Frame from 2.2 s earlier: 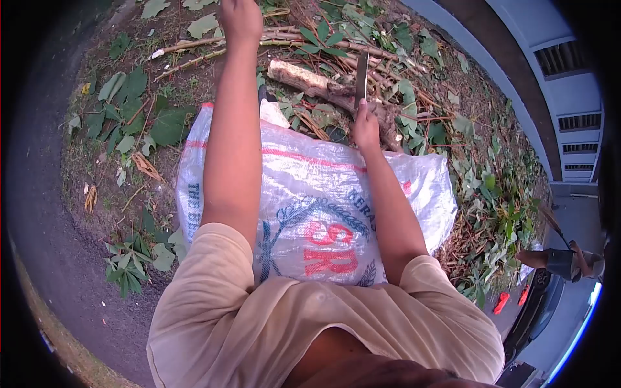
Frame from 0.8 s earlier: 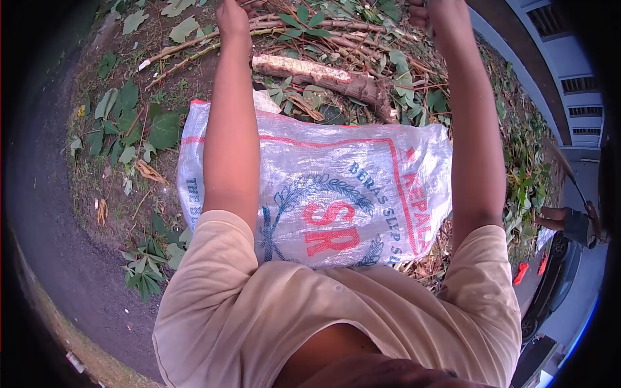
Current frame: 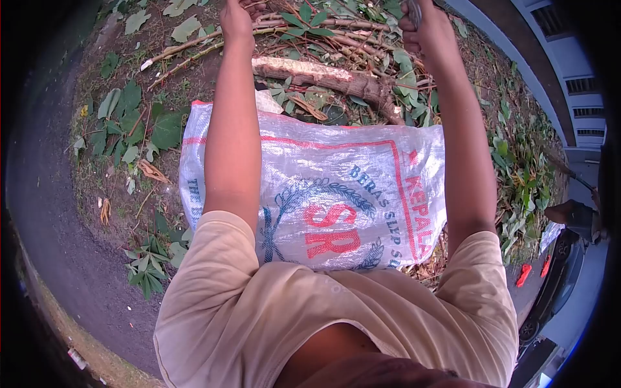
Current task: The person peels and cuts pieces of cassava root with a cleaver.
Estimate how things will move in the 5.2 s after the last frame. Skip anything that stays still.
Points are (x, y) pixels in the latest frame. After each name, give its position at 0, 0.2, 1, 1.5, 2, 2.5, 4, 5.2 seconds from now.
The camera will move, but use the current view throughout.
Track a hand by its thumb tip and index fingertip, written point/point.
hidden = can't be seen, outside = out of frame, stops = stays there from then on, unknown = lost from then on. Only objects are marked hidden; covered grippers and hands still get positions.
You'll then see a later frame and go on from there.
steel cleaver: (414, 12) (411, 17) (401, 34) (419, 38) (416, 50) (415, 55) (387, 51) (396, 56)
left hand: outside outside outside/(281, 9) (227, 34)/(228, 39) (322, 39)/(335, 30) (316, 36)/(311, 28) outside (315, 30)/(322, 19)
right hand: outside/(403, 13) (508, 3)/(483, 6) (413, 52)/(399, 69) (405, 59)/(404, 70) (402, 62)/(403, 70) (403, 62)/(398, 69) (371, 73)/(369, 77) (388, 68)/(387, 70)

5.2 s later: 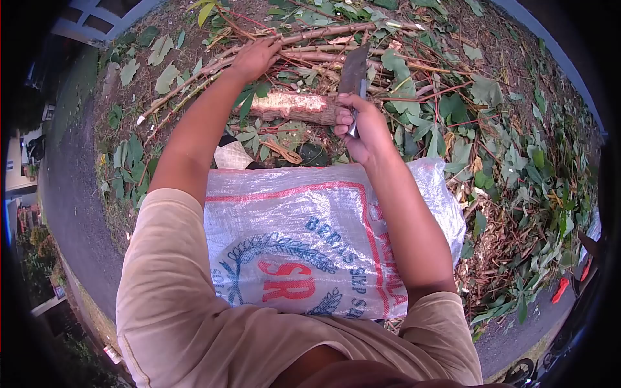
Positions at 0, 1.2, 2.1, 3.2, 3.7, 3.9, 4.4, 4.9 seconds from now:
steel cleaver: (353, 78) (351, 76) (304, 54) (295, 90) (301, 99) (305, 95) (306, 89) (326, 87)
thin cassava twigs: hidden (173, 62) (245, 94) (276, 103) (273, 103) (252, 103) (287, 101) (274, 110)
left hand: (275, 57)/(280, 41) (168, 70)/(161, 72) (234, 98)/(237, 98) (258, 106)/(257, 106) (255, 110)/(253, 107) (237, 116)/(237, 116) (272, 107)/(275, 100) (251, 115)/(254, 112)
right hand: (343, 98)/(344, 100) (343, 102)/(338, 104) (328, 92)/(324, 101) (315, 118)/(326, 117) (314, 123)/(328, 124) (319, 117)/(330, 114) (322, 117)/(333, 115) (315, 101)/(323, 97)

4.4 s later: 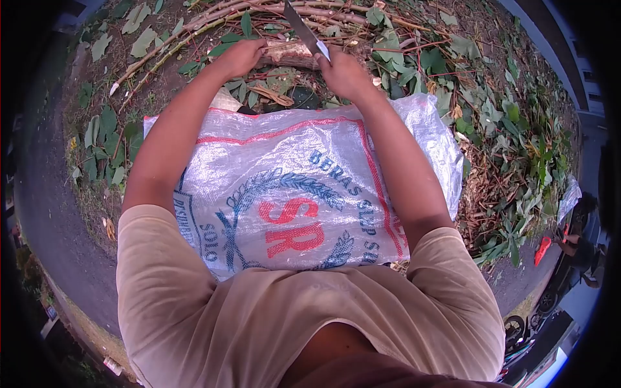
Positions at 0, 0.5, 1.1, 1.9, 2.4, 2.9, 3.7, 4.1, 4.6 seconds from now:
steel cleaver: (304, 29) (331, 22) (345, 37) (303, 45) (314, 34) (302, 18) (293, 36) outside outside
thin cassava twigs: (278, 46) (266, 53) (275, 50) (278, 41) (279, 46) (272, 56) (285, 57) (293, 48) (290, 48)
left hand: (263, 51)/(265, 46) (243, 57)/(244, 57) (246, 51)/(252, 45) (273, 53)/(271, 47) (266, 55)/(265, 47) (260, 80)/(250, 75) (279, 62)/(274, 66) (275, 58)/(272, 63) (276, 55)/(272, 58)
right hand: (321, 53)/(328, 54) (321, 32)/(325, 32) (333, 25)/(338, 28) (313, 58)/(324, 56) (318, 47)/(327, 45) (308, 40)/(316, 36) (309, 62)/(319, 61) (317, 30)/(326, 35) (319, 34)/(328, 36)

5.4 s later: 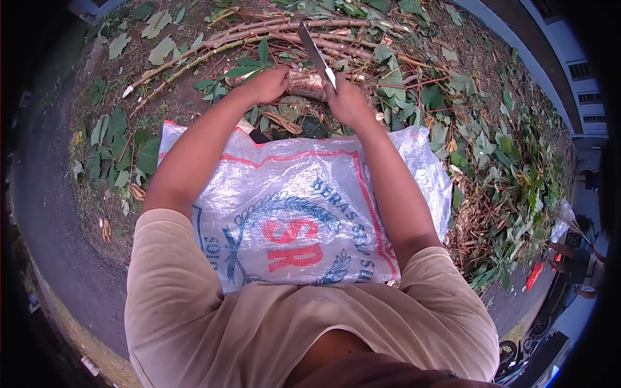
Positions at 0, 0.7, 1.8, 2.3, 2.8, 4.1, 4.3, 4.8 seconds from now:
steel cleaver: (315, 55) (309, 66) (317, 68) (328, 38) (309, 41) (326, 44) (313, 72) (310, 67)
thin cassava twigs: (299, 78) (297, 82) hidden (301, 77) (295, 94) (300, 79) (293, 80) (293, 82)
left hand: (289, 81)/(284, 77) (288, 85)/(288, 84) (274, 60)/(275, 47) (282, 87)/(280, 75) (289, 99)/(280, 97) (280, 86)/(275, 88) (280, 85)/(275, 90) (285, 85)/(280, 85)
right hand: (326, 82)/(333, 83) (323, 88)/(329, 92) (325, 90)/(331, 97) (337, 71)/(339, 70) (323, 78)/(329, 81) (329, 80)/(336, 76) (325, 94)/(331, 96) (326, 79)/(332, 78)

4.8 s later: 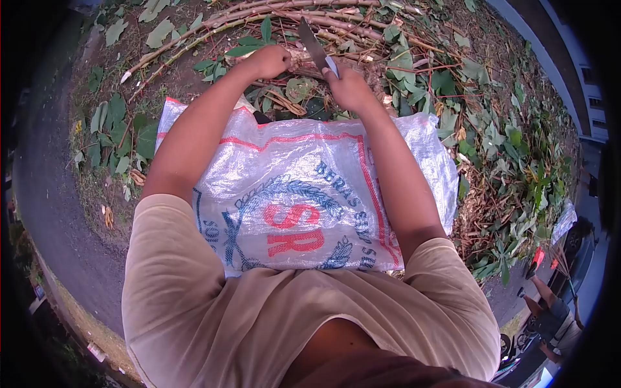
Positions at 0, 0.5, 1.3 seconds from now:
steel cleaver: (315, 47) (321, 27) (309, 47)
right hand: (332, 60)/(339, 58) (335, 51)/(335, 56) (321, 66)/(328, 75)

